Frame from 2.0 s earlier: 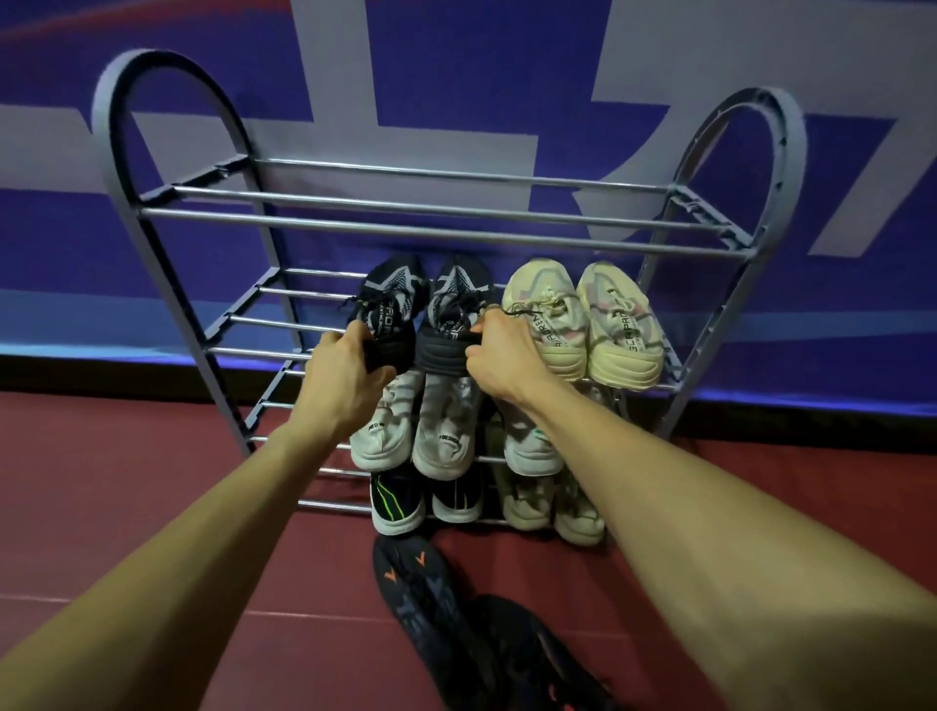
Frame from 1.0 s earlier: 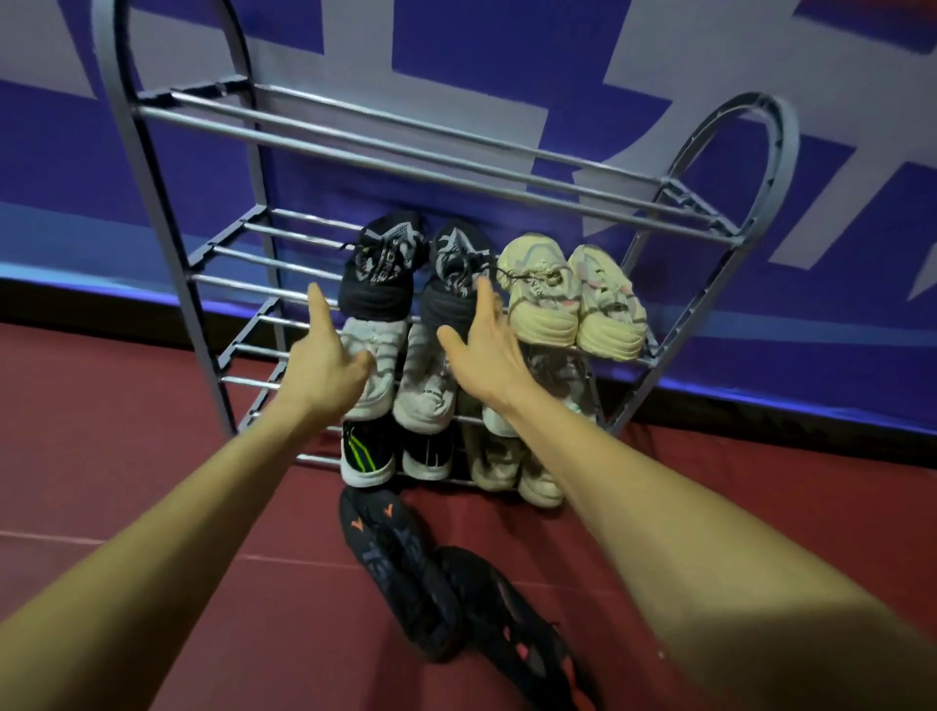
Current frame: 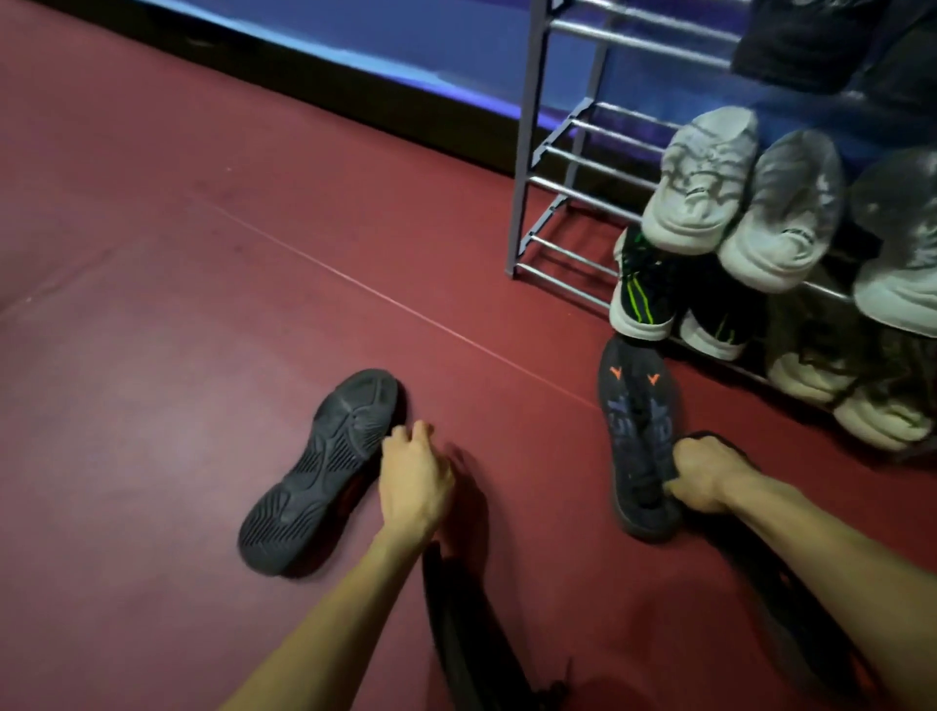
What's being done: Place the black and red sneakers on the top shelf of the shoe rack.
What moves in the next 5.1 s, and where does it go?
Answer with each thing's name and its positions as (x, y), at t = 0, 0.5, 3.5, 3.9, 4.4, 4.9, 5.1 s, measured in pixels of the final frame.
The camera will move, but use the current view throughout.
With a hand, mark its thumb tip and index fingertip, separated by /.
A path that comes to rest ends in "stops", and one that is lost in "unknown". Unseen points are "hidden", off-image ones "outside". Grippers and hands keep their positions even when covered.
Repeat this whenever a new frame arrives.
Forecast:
black sneaker with red straps: (322, 472) (375, 444) (744, 527) outside hidden outside outside
black sneaker with red straps: (776, 579) (776, 579) (807, 612) outside hidden hidden hidden
black shoe with orange marks: (640, 437) (619, 442) (704, 412) stops
left hand: (438, 457)/(426, 432) (391, 413)/(390, 430) (698, 484)/(670, 509) outside/(917, 273) unknown
right hand: (665, 487)/(680, 475) (614, 455)/(619, 446) (876, 601)/(872, 628) outside unknown

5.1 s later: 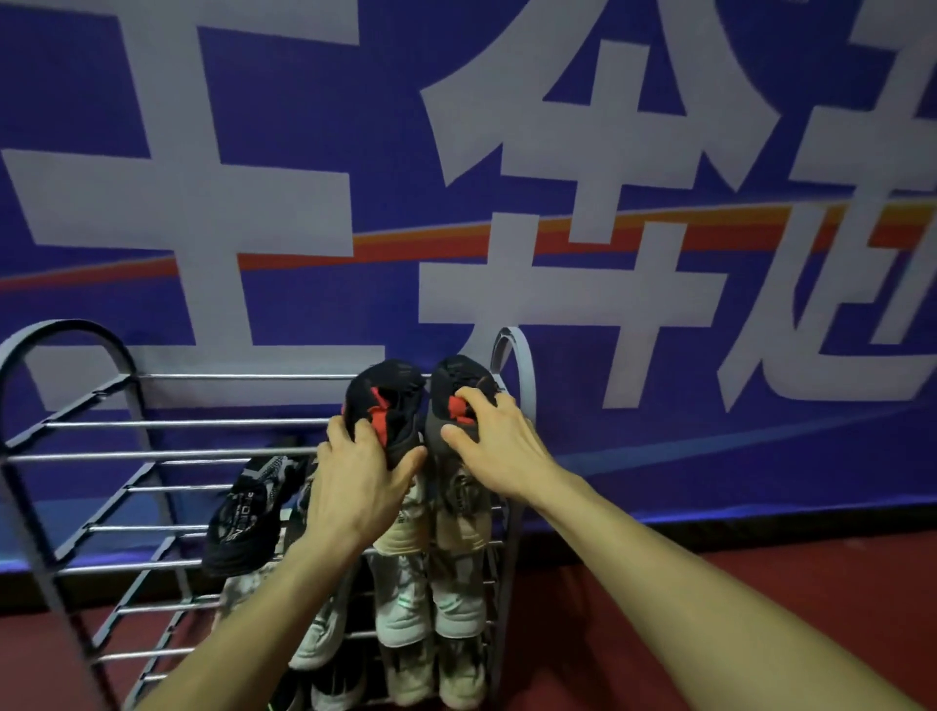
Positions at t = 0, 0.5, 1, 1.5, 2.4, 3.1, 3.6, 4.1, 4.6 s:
black shoe with orange marks: outside outside outside outside outside outside (255, 500) (283, 415) (275, 416)
black shoe with orange marks: hidden hidden hidden hidden outside outside (166, 491) (204, 422) (214, 411)
left hand: (421, 447)/(374, 440) (425, 429)/(373, 415) (415, 451)/(368, 402) (380, 517)/(329, 435) outside outside (92, 526)/(87, 544) (218, 462)/(194, 444) (220, 456)/(203, 435)
right hand: (445, 425)/(454, 389) (436, 443)/(470, 384) (431, 443)/(472, 387) (421, 486)/(491, 441) outside outside (326, 496)/(331, 524) (250, 462)/(282, 408) (243, 460)/(253, 422)

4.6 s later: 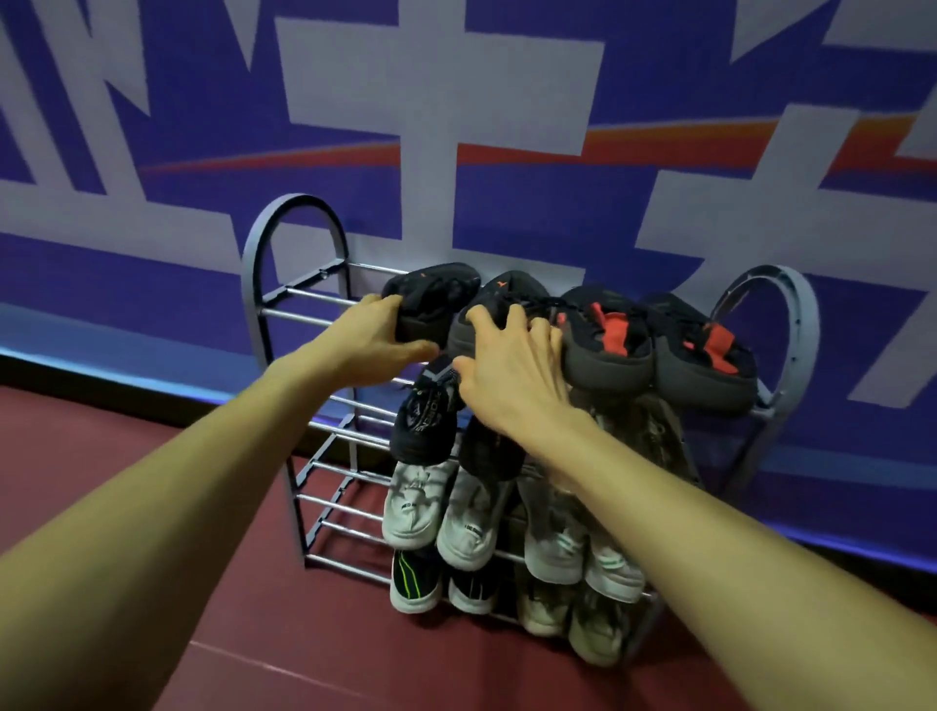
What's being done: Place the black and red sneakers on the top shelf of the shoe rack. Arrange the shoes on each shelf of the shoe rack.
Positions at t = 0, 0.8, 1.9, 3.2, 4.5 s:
black shoe with orange marks: (501, 315) (498, 337) hidden hidden hidden
white sneaker with black lettering: (471, 519) (471, 519) (477, 502) stops
black sneaker with green stripes: (417, 581) (417, 581) (417, 581) (416, 563) (415, 560)
left hand: (436, 347)/(418, 323) (441, 462)/(412, 424) (403, 527)/(406, 522) (425, 656)/(410, 588) (430, 624)/(440, 573)
right hand: (460, 356)/(471, 319) (573, 484)/(558, 467) (461, 559)/(487, 523) (468, 603)/(474, 580) (556, 638)/(561, 610)

